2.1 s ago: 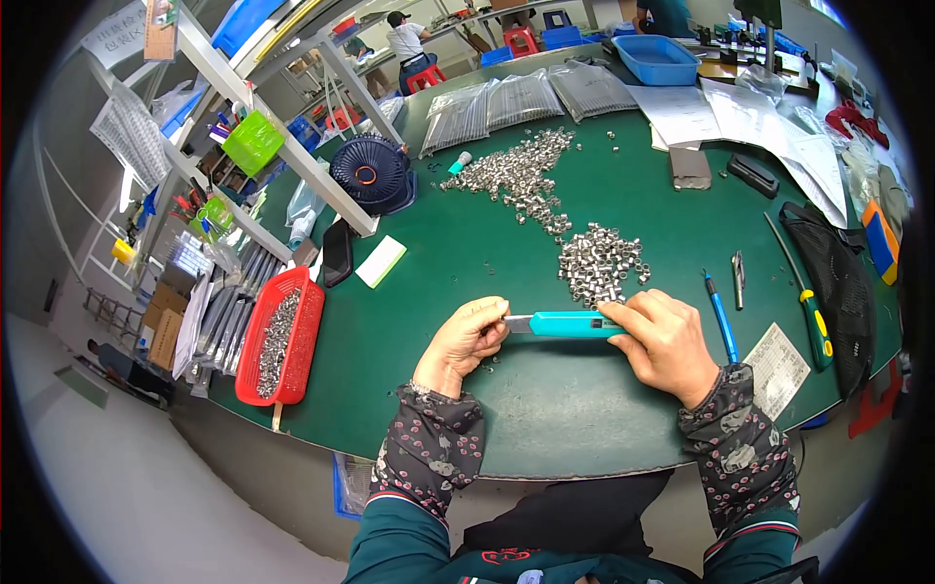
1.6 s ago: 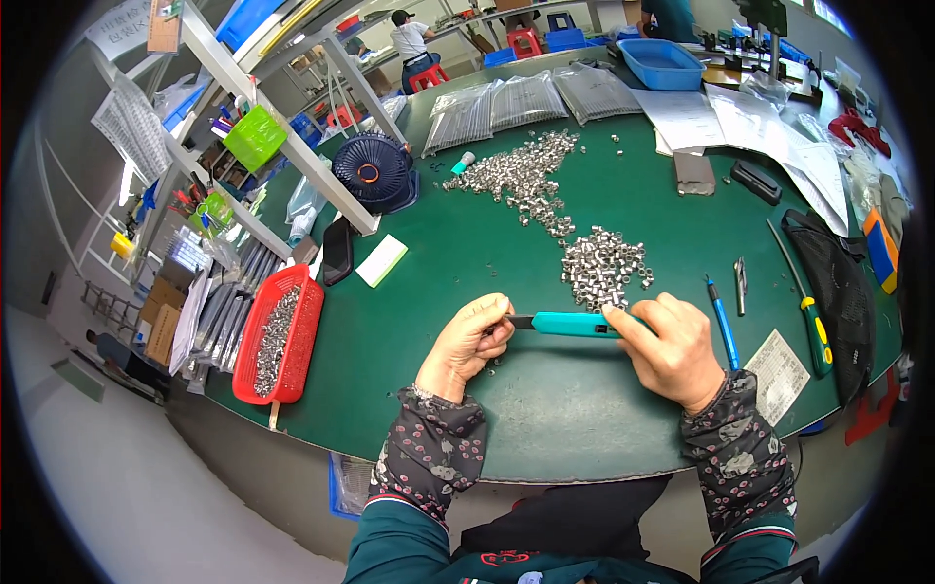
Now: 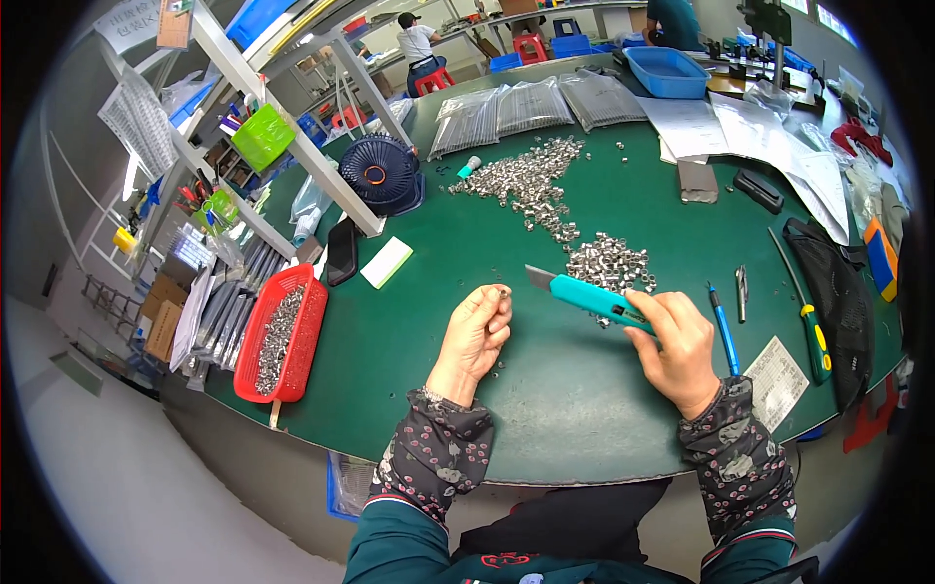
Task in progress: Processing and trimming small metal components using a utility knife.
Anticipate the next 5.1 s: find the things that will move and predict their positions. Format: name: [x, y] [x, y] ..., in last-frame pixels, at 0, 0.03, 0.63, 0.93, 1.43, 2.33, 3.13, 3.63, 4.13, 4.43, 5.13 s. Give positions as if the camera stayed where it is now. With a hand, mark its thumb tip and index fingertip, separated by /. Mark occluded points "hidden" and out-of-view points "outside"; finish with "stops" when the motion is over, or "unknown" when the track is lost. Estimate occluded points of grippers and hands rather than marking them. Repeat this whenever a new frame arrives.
teal utility knife: [592, 298] [589, 302] [580, 324] [584, 323] [589, 321] [581, 328] [591, 309] [581, 326] [581, 327] [607, 288] [608, 286]
small silver metal part: [505, 293] [504, 293] [507, 296] [515, 303] [506, 296] [512, 303] [508, 298] [509, 299] [514, 310] [501, 324] hidden
left hand: [494, 290]/[505, 292] [491, 289]/[503, 291] [497, 293]/[504, 287] [507, 298]/[515, 295] [492, 289]/[503, 291] [498, 290]/[510, 299] [495, 288]/[514, 293] [494, 291]/[507, 292] [506, 292]/[519, 307] [496, 290]/[512, 310] [601, 333]/[594, 319]
right hand: [627, 337]/[626, 301] [628, 336]/[628, 300] [616, 347]/[612, 319] [617, 349]/[615, 317] [624, 347]/[619, 316] [612, 351]/[609, 324] [625, 337]/[625, 304] [616, 349]/[614, 320] [618, 350]/[616, 319] [637, 321]/[641, 288] unknown

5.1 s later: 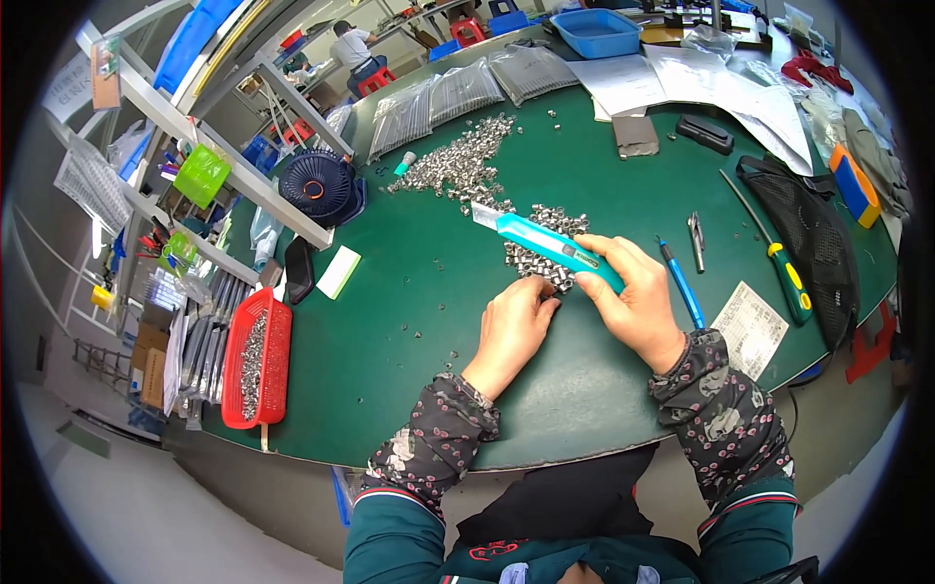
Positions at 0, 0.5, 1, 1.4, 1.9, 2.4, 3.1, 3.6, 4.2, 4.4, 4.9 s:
teal utility knife: [544, 258] [545, 257] [531, 298] [530, 299] [533, 284] [531, 296] [528, 303] [528, 295] [535, 275] [534, 280] [529, 293]
small silver metal part: hidden [473, 281] [459, 282] [463, 288] [456, 283] [459, 282] [463, 293] [460, 291] [457, 303] hidden hidden
left hand: [554, 305]/[545, 293] [465, 277]/[475, 281] [444, 277]/[457, 275] [448, 277]/[462, 284] [442, 273]/[464, 283] [446, 277]/[459, 275] [448, 273]/[467, 293] [447, 272]/[461, 297] [448, 275]/[464, 297] [444, 276]/[460, 280] [446, 278]/[458, 274]

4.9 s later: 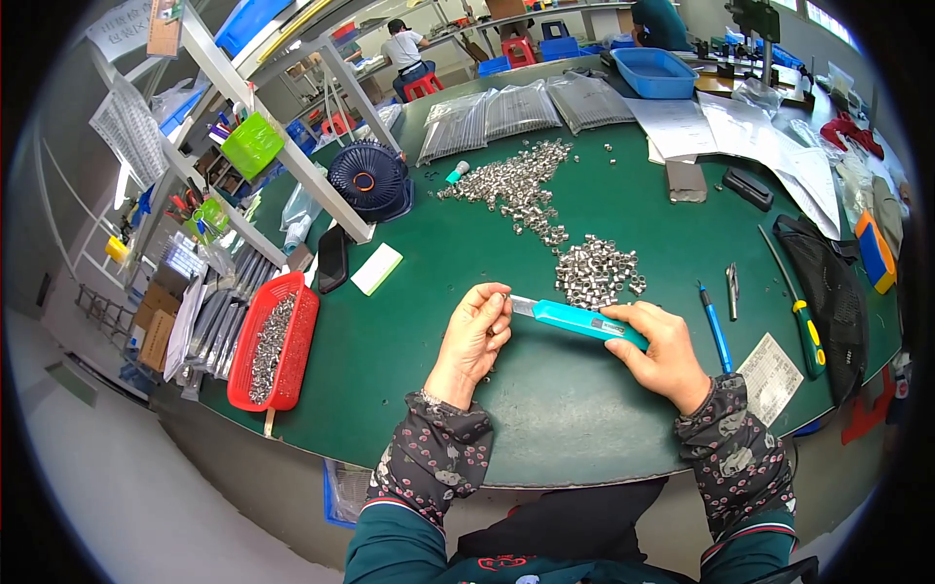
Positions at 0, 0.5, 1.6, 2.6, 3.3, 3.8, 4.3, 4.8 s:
teal utility knife: [577, 320] [576, 328] [574, 328] [604, 274] [581, 318] [581, 324] [584, 303] [584, 314]
small silver metal part: hidden hidden hidden [559, 301] [511, 293] [514, 301] [510, 300] [506, 295]
left hand: [494, 294]/[506, 291] [497, 295]/[510, 301] [495, 293]/[505, 313] [556, 308]/[553, 312] [500, 289]/[512, 286] [503, 292]/[515, 296] [500, 288]/[512, 305] [493, 289]/[508, 287]
right hand: [612, 344]/[611, 313] [608, 350]/[603, 321] [613, 351]/[608, 318] [634, 313]/[641, 278] [618, 345]/[613, 313] [617, 347]/[612, 317] [621, 335]/[622, 302] [620, 340]/[616, 308]

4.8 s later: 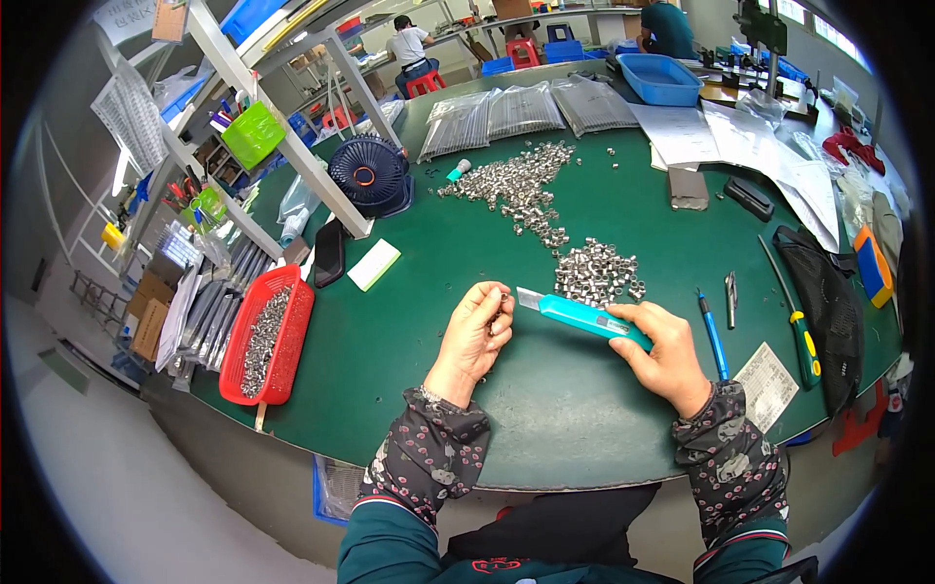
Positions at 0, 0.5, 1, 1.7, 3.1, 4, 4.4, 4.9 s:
teal utility knife: [583, 317] [576, 327] [575, 328] [588, 306] [576, 321] [580, 321] [579, 324] [610, 275]
left hand: [491, 288]/[507, 287] [495, 289]/[511, 296] [499, 288]/[513, 308] [495, 286]/[509, 298] [507, 300]/[513, 295] [505, 296]/[507, 284] [512, 301]/[515, 289] [498, 300]/[505, 290]
right hand: [618, 344]/[615, 312] [608, 352]/[607, 321] [611, 352]/[611, 321] [620, 336]/[624, 304] [611, 344]/[612, 313] [610, 346]/[610, 315] [609, 347]/[608, 316] [641, 318]/[648, 284]

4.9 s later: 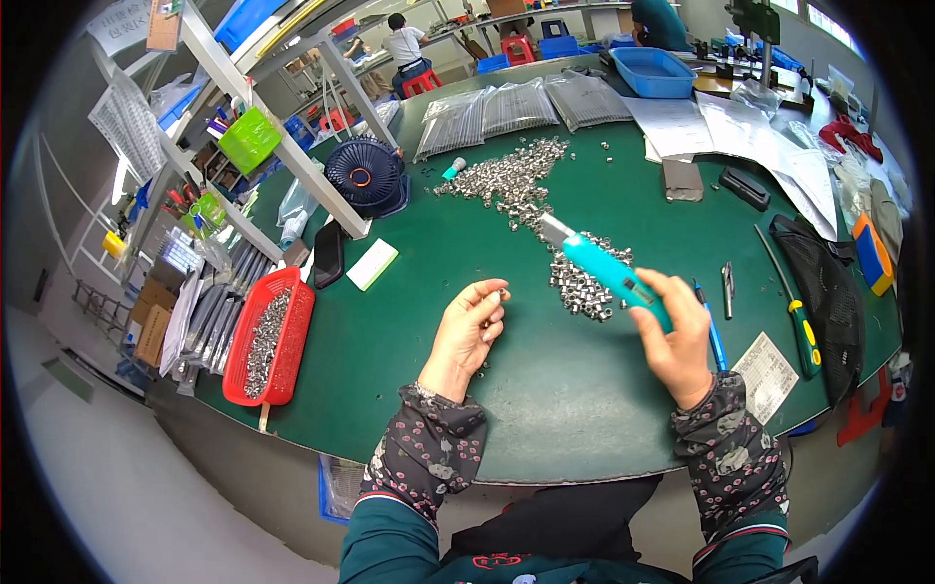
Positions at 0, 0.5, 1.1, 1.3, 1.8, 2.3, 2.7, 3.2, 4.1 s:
teal utility knife: [603, 267] [616, 251] [604, 260] [610, 260] [612, 260] [594, 280] [573, 316] [569, 325] [572, 316]
left hand: [494, 295]/[501, 285] [271, 292]/[265, 283] [257, 338]/[253, 339] [421, 291]/[417, 281] [544, 288]/[538, 279] [504, 297]/[504, 290] [500, 301]/[502, 290] stops
right hand: [636, 309]/[641, 275] [641, 292]/[652, 258] [630, 297]/[639, 264] [634, 297]/[641, 265] [636, 295]/[644, 265] [623, 313]/[629, 279] [604, 342]/[603, 308] [600, 346]/[598, 317] [604, 339]/[604, 310]

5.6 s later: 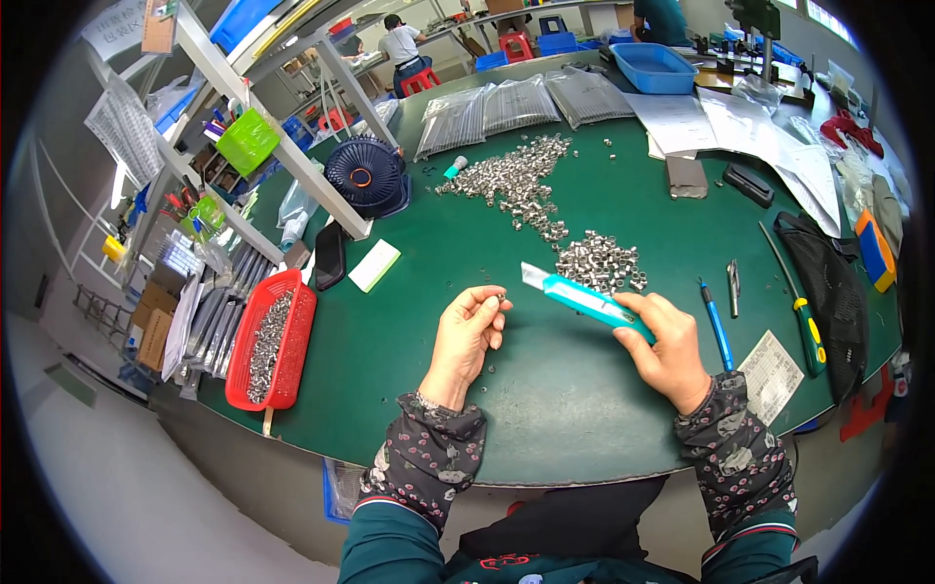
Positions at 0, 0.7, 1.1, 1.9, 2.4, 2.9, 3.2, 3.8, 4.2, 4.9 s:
teal utility knife: [587, 301] [574, 323] [574, 325] [577, 315] [572, 323] [598, 273] [600, 277] [594, 285] [576, 319] [572, 322]
small silver metal part: hidden hidden hidden hidden hidden hidden hidden [533, 307] [498, 294] [504, 300]
left hand: [494, 299]/[499, 291] [496, 301]/[500, 291] [501, 303]/[504, 293] [495, 299]/[502, 290] [494, 299]/[505, 299] [550, 325]/[551, 309] [567, 332]/[571, 311] [524, 305]/[525, 307] [487, 292]/[498, 288] [492, 292]/[505, 304]
right hand: [618, 331]/[619, 300] [605, 345]/[604, 318] [605, 346]/[600, 324] [610, 340]/[609, 309] [606, 347]/[605, 318] [627, 308]/[633, 276] [627, 309]/[633, 277] [623, 317]/[627, 285] [609, 340]/[606, 310] [607, 345]/[606, 314]

